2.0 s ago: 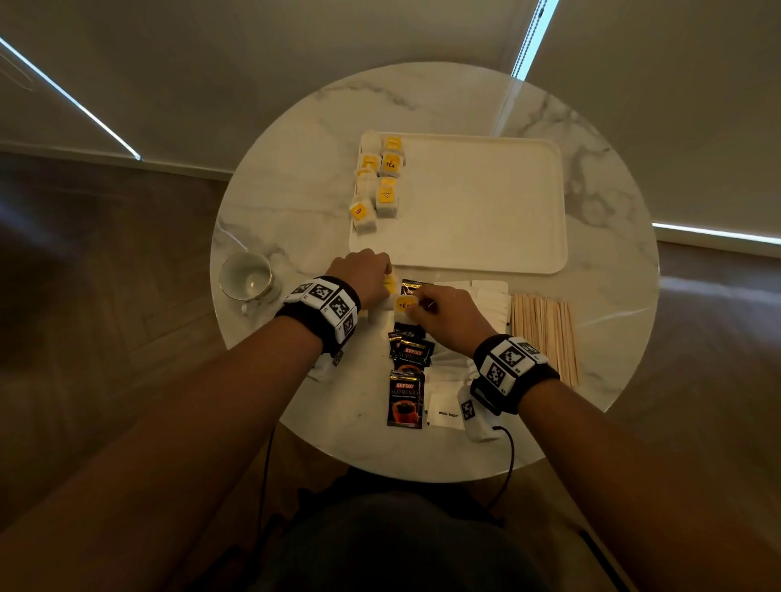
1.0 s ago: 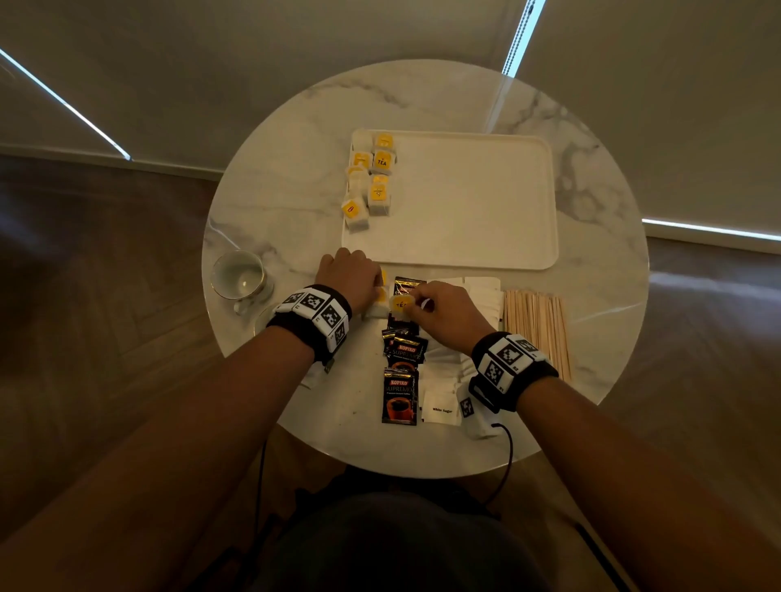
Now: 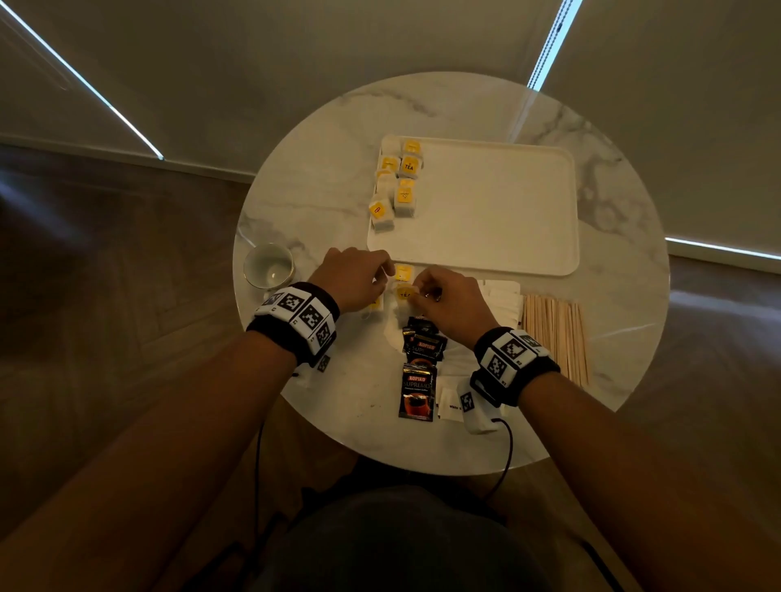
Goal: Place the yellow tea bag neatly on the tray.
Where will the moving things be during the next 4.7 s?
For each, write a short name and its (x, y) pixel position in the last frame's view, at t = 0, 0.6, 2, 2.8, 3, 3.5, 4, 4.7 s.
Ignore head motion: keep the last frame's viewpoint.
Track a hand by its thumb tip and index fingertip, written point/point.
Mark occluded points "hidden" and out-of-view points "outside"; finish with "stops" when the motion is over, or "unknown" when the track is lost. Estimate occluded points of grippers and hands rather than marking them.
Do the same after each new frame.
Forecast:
yellow tea bag: (404, 297) (408, 301) (399, 309) (400, 282) (402, 265) (405, 221) (406, 213) (406, 213)
yellow tea bag: hidden (375, 309) hidden (404, 267) (393, 239) (383, 225) stops
left hand: (385, 275)/(391, 268) (375, 293)/(373, 292) (390, 285)/(390, 284) (405, 265)/(406, 258) (393, 230)/(396, 224) (380, 212)/(388, 211) (382, 229)/(387, 225) (381, 277)/(381, 262)
right hand: (410, 294)/(418, 294) (412, 298)/(418, 284) (402, 314)/(404, 313) (405, 282)/(410, 280) (411, 253)/(416, 254) (408, 214)/(414, 219) (407, 219)/(418, 217) (418, 231)/(416, 230)

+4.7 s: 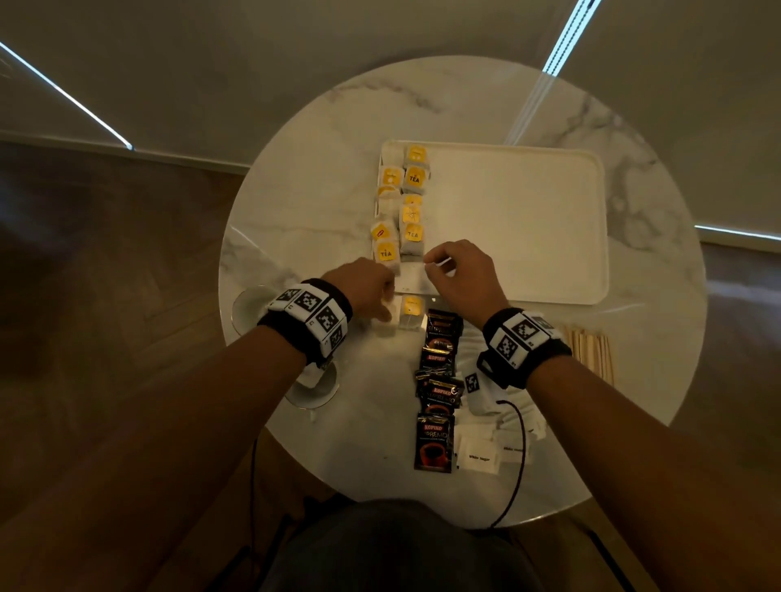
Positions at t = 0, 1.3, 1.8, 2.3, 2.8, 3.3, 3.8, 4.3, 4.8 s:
yellow tea bag: (389, 310) (404, 318) (440, 313) (445, 311) (443, 305) (423, 306) (423, 307) (426, 311) (429, 314)
yellow tea bag: (411, 310) (411, 310) (418, 310) (415, 321) (422, 326) (391, 318) (387, 309) (392, 323) (395, 303)
left hand: (389, 316)/(387, 296) (403, 321)/(402, 312) (420, 319)/(412, 306) (416, 327)/(413, 309) (426, 323)/(424, 317) (418, 296)/(421, 292) (380, 313)/(374, 300) (390, 322)/(384, 304) (403, 331)/(397, 322)
right hand: (430, 265)/(428, 262) (401, 336)/(412, 336) (446, 324)/(460, 339) (449, 319)/(454, 328) (453, 311)/(452, 315) (420, 310)/(422, 315) (433, 305)/(440, 319) (435, 309)/(441, 324) (439, 313)/(448, 328)

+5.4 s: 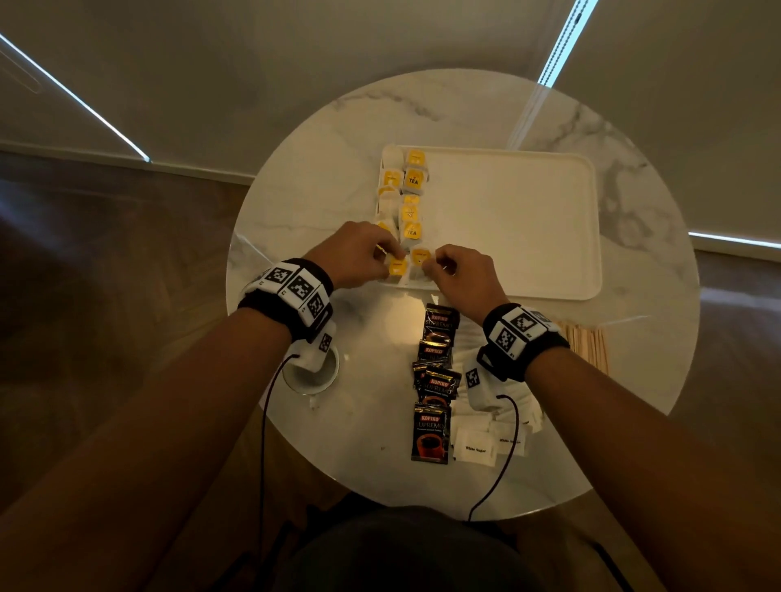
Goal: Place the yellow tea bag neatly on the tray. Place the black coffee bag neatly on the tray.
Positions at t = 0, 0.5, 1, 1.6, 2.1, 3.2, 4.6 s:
black coffee sachet: (430, 435) (430, 435) (430, 435) (430, 435) (430, 435) (442, 406) (452, 333)
black coffee sachet: (438, 385) (438, 385) (438, 385) (438, 385) (438, 385) hidden (433, 362)
left hand: (390, 271)/(401, 256) (377, 254)/(386, 250) (380, 267)/(385, 258) (383, 273)/(391, 261) (427, 324)/(428, 315) (432, 383)/(425, 378) (431, 349)/(420, 338)
right hand: (428, 260)/(433, 270) (417, 258)/(421, 257) (413, 270)/(418, 262) (424, 260)/(420, 256) (450, 309)/(444, 309) (451, 401)/(455, 398) (474, 335)/(462, 343)

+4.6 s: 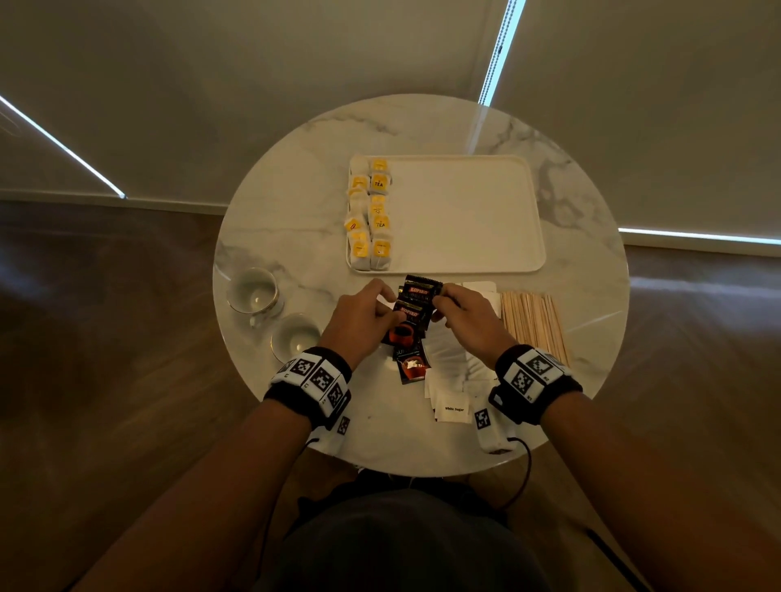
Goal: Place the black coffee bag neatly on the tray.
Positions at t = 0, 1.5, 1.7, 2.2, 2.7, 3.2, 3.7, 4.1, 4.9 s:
black coffee sachet: (420, 298) (401, 163) stops
black coffee sachet: (406, 325) (406, 198) (406, 197) (403, 189) stops
black coffee sachet: (411, 364) (411, 364) (411, 364) (411, 364) (411, 364) (406, 348) (428, 307) (431, 291) (412, 274)
black coffee sachet: hidden (409, 322) (409, 322) (409, 322) (409, 330) (409, 338) (409, 345) (407, 348) (406, 308)
left hand: (403, 312)/(393, 304) (401, 202)/(400, 192) (402, 199)/(400, 189) (408, 247)/(410, 235) (407, 350)/(400, 326) (393, 326)/(403, 321) (401, 327)/(395, 319) (397, 334)/(394, 323) (397, 279)/(397, 274)
right hand: (438, 297)/(429, 306) (412, 176)/(420, 160) (412, 173)/(416, 167) (434, 174)/(433, 181) (439, 301)/(436, 304) (424, 343)/(424, 329) (436, 300)/(441, 305) (441, 286)/(440, 287) (422, 285)/(420, 283)

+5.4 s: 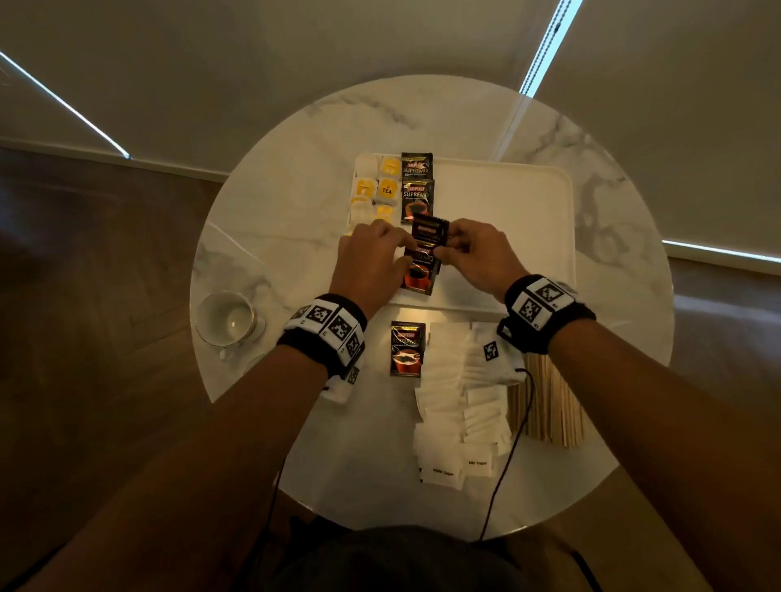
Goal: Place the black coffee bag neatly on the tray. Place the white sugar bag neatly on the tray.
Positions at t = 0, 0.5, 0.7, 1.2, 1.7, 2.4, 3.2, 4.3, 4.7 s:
black coffee sachet: (428, 233) (415, 218) stops
black coffee sachet: (420, 269) (414, 251) stops
black coffee sachet: (408, 349) (408, 349) (408, 349) (408, 349) (405, 357) (413, 292) (412, 280) stops
left hand: (409, 255)/(411, 241) (407, 268)/(412, 254) (408, 267)/(413, 253) (408, 326)/(406, 311) (401, 368)/(397, 333) (399, 291)/(397, 265) (403, 291)/(409, 284) (436, 499)/(440, 454) (437, 468)/(434, 453)
right hand: (437, 250)/(439, 238) (427, 233)/(437, 212) (426, 232)/(436, 219) (443, 264)/(442, 262) (431, 342)/(430, 336) (432, 287)/(435, 290) (423, 271)/(433, 268) (469, 420)/(470, 421) (469, 454)/(458, 440)

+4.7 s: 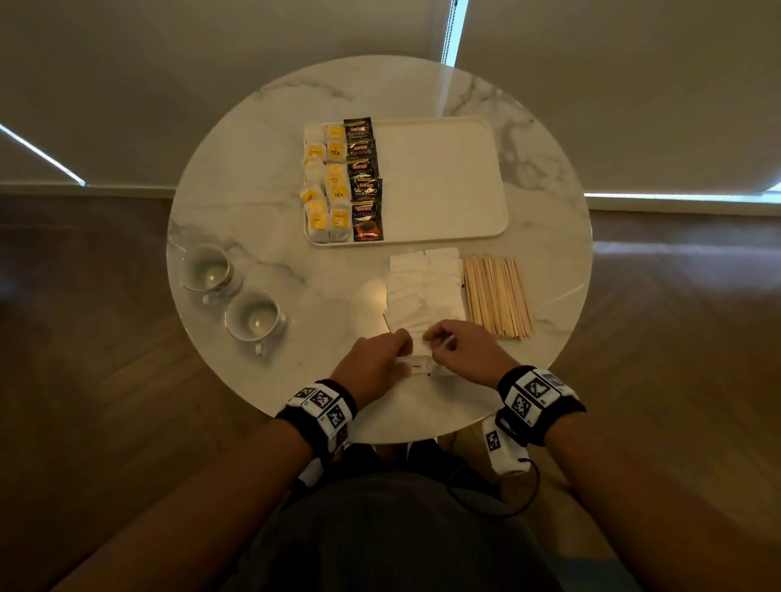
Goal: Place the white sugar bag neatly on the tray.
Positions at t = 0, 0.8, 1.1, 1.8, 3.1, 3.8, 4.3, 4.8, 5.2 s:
white sugar packet: (420, 361) (431, 327) (430, 326) (416, 304) (394, 124) (387, 121) stops
white sugar packet: hidden (411, 357) (415, 360) (406, 310) (391, 132) (392, 128) (389, 135) stops
left hand: (410, 366)/(406, 354) (410, 377)/(401, 345) (409, 360)/(403, 349) (397, 308)/(398, 305) (379, 138)/(386, 131) (378, 142)/(388, 131) (381, 234)/(390, 228) (396, 346)/(388, 337) (395, 341)/(396, 339)
right hand: (436, 350)/(425, 342) (444, 325)/(445, 327) (443, 323)/(442, 324) (431, 298)/(417, 308) (405, 126)/(405, 122) (412, 111)/(409, 108) (435, 148)/(432, 151) (444, 304)/(440, 305) (442, 327)/(436, 327)

